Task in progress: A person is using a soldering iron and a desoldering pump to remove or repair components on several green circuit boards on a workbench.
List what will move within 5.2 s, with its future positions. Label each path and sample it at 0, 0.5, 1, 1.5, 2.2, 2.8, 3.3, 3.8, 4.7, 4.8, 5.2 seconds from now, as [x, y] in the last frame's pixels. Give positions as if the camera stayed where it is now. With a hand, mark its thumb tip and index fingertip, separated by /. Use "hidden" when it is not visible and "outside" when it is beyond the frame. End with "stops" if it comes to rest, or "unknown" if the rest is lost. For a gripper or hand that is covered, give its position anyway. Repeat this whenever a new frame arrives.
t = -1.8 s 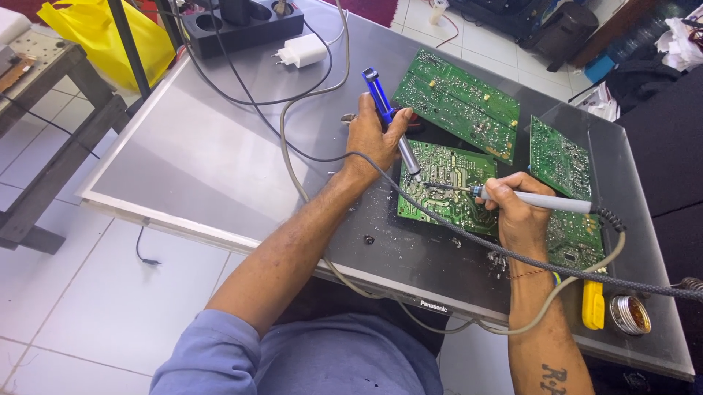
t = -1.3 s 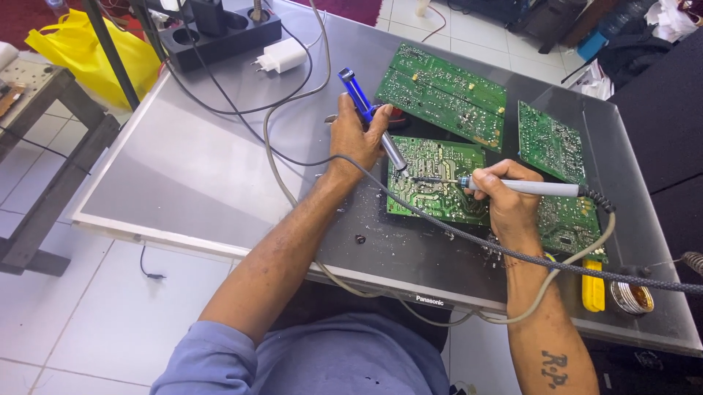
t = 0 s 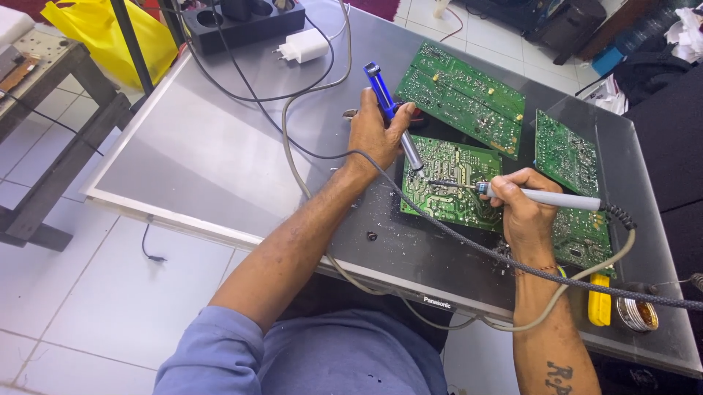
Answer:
blue and silver desoldering pump: [393, 118] [394, 118] [393, 119] [393, 118] [389, 114] [391, 116] [394, 118] [394, 118] [394, 116] [384, 112] [382, 82]
left hand: [409, 103]/[385, 105] [408, 103]/[384, 105] [410, 103]/[386, 106] [411, 103]/[386, 106] [407, 96]/[385, 101] [413, 100]/[389, 101] [415, 101]/[392, 101] [415, 102]/[393, 103] [413, 95]/[395, 96] [399, 82]/[389, 86] [355, 14]/[391, 87]

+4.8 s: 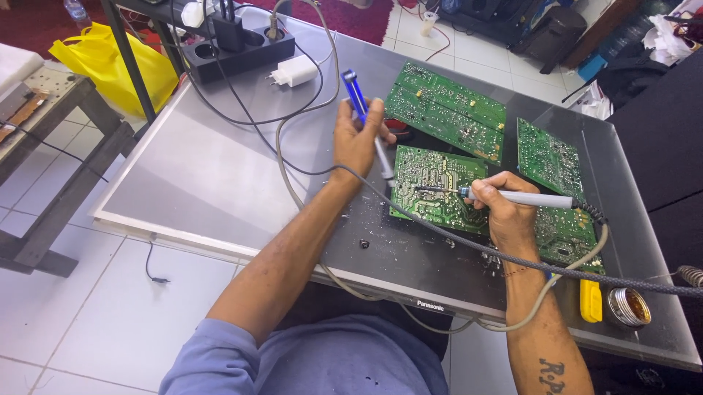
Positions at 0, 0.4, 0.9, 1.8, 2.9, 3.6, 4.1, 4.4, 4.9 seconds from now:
grey soldering iron: [503, 196] [504, 195] [503, 195] [504, 195] [503, 196] [504, 197] [504, 206] [504, 205] [490, 224]
blue and silver desoldering pump: [369, 127] [360, 102] [370, 108] [378, 128] stops
left hand: [380, 100]/[372, 104] [330, 46]/[369, 105] [364, 64]/[396, 96] [392, 107]/[375, 106] [399, 116]/[381, 112] [386, 113]/[371, 110] [395, 118]/[377, 113] stops
right hand: [473, 181]/[476, 186] [476, 182]/[474, 190] [476, 182]/[474, 188] [474, 181]/[478, 184] [473, 180]/[476, 185] [475, 182]/[478, 187] [472, 189]/[475, 192] [472, 188]/[475, 191] [456, 202]/[464, 209]

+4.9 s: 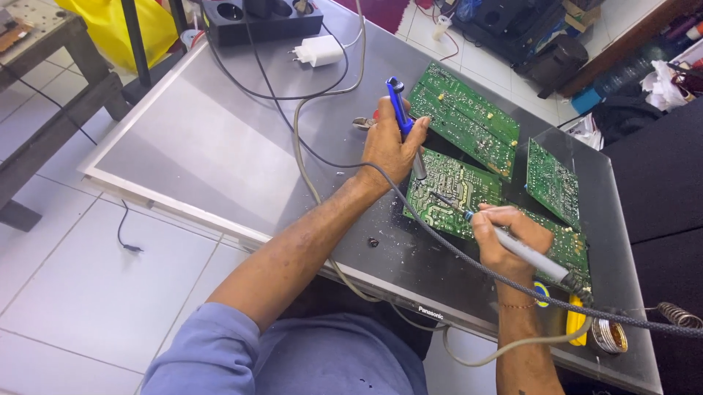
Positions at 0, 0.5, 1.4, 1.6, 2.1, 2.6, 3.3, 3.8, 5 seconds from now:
grey soldering iron: [507, 239] [509, 241] [529, 230] [527, 232] [518, 238] [490, 252] [520, 242] [536, 214] [529, 216]
right hand: [475, 212]/[482, 220] [481, 211]/[486, 221] [501, 206]/[503, 209] [502, 209]/[504, 212] [488, 215]/[494, 222] [465, 220]/[469, 230] [493, 216]/[496, 222] [512, 196]/[513, 205] [500, 197]/[501, 200]

